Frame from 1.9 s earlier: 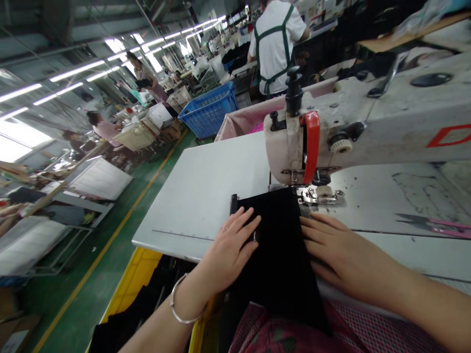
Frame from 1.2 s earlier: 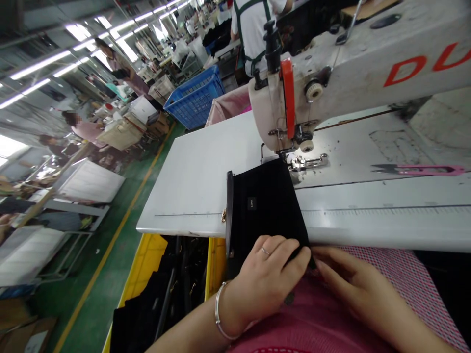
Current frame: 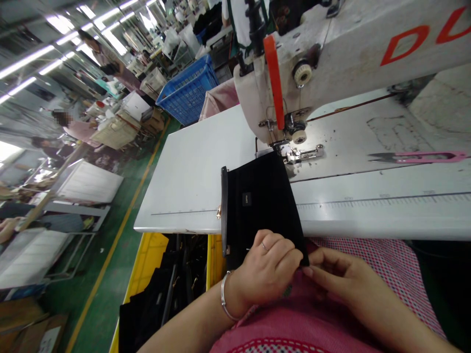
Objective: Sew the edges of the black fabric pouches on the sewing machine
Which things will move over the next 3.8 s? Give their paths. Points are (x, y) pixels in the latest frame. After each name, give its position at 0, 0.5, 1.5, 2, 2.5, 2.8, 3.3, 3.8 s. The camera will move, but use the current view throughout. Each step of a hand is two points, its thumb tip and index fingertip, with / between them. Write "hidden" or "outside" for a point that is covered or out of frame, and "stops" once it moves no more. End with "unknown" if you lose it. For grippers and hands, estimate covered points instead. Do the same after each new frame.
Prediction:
black fabric zipper pouch: (262, 209) (260, 206) (251, 161) (248, 144) (246, 133) (246, 133) (237, 188) (244, 197)
left hand: (293, 262)/(299, 260) (298, 260)/(294, 258) (277, 199)/(286, 197) (273, 173)/(283, 174) (270, 158)/(279, 159) (268, 157)/(279, 157) (272, 170)/(276, 166) (276, 175)/(282, 162)

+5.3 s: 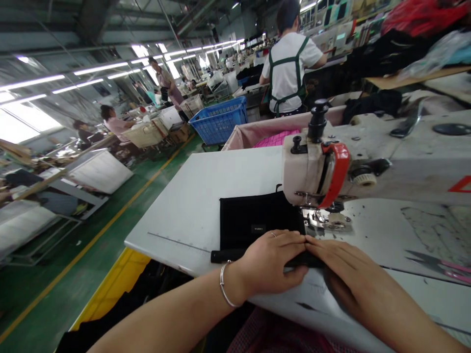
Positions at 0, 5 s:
right hand: (331, 271)/(307, 246) (339, 256)/(357, 273)

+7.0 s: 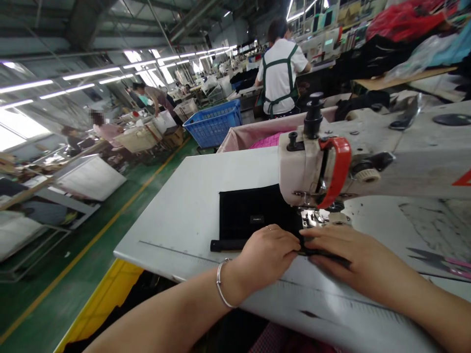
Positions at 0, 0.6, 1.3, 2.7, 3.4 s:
black fabric zipper pouch: (259, 218) (260, 204) (261, 203) (261, 196) (262, 197)
left hand: (299, 252)/(303, 252) (298, 233)/(302, 234) (296, 235)/(301, 233) (296, 221)/(298, 223) (295, 223)/(298, 223)
right hand: (316, 256)/(304, 247) (317, 246)/(305, 232) (318, 240)/(308, 231) (316, 227)/(309, 225) (317, 227)/(307, 226)

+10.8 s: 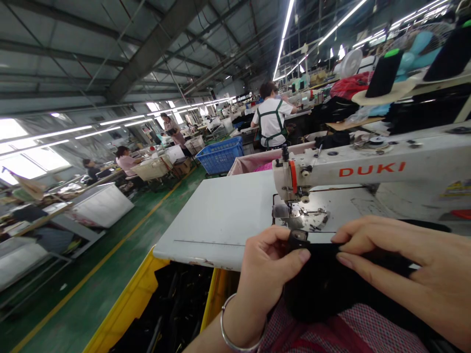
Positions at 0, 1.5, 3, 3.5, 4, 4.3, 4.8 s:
black fabric zipper pouch: (339, 284) (255, 289) (266, 230) (268, 230) (267, 225) stops
left hand: (314, 255)/(303, 247) (276, 239)/(282, 233) (288, 219)/(294, 215) (288, 218)/(294, 215) (300, 260)/(297, 222) (283, 239)/(295, 225) (276, 222)/(281, 216)
right hand: (340, 259)/(349, 258) (293, 260)/(274, 259) (300, 227)/(292, 226) (300, 225)/(292, 224) (324, 223)/(304, 222) (307, 216)/(308, 216) (307, 251)/(301, 257)

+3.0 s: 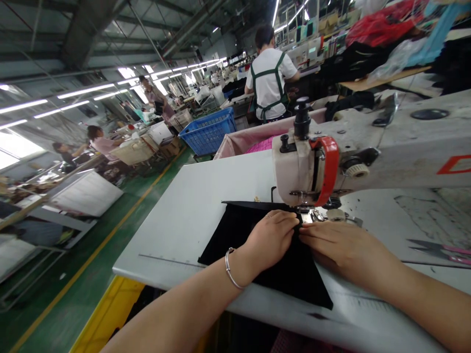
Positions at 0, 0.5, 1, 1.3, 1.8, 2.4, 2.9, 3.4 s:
black fabric zipper pouch: (261, 247) (264, 247) (261, 244) (261, 245) (261, 243) (262, 244) (259, 229) (260, 231)
left hand: (294, 231)/(302, 224) (293, 230)/(302, 223) (317, 314)/(311, 242) (287, 272)/(307, 250) (276, 246)/(285, 233) (303, 281)/(312, 262) (294, 264)/(307, 249) (305, 275)/(314, 266)
right hand: (313, 246)/(299, 241) (314, 243)/(300, 239) (355, 245)/(321, 240) (323, 226)/(325, 224) (330, 299)/(319, 306) (342, 299)/(323, 306) (330, 279)/(317, 275) (346, 302)/(320, 294)

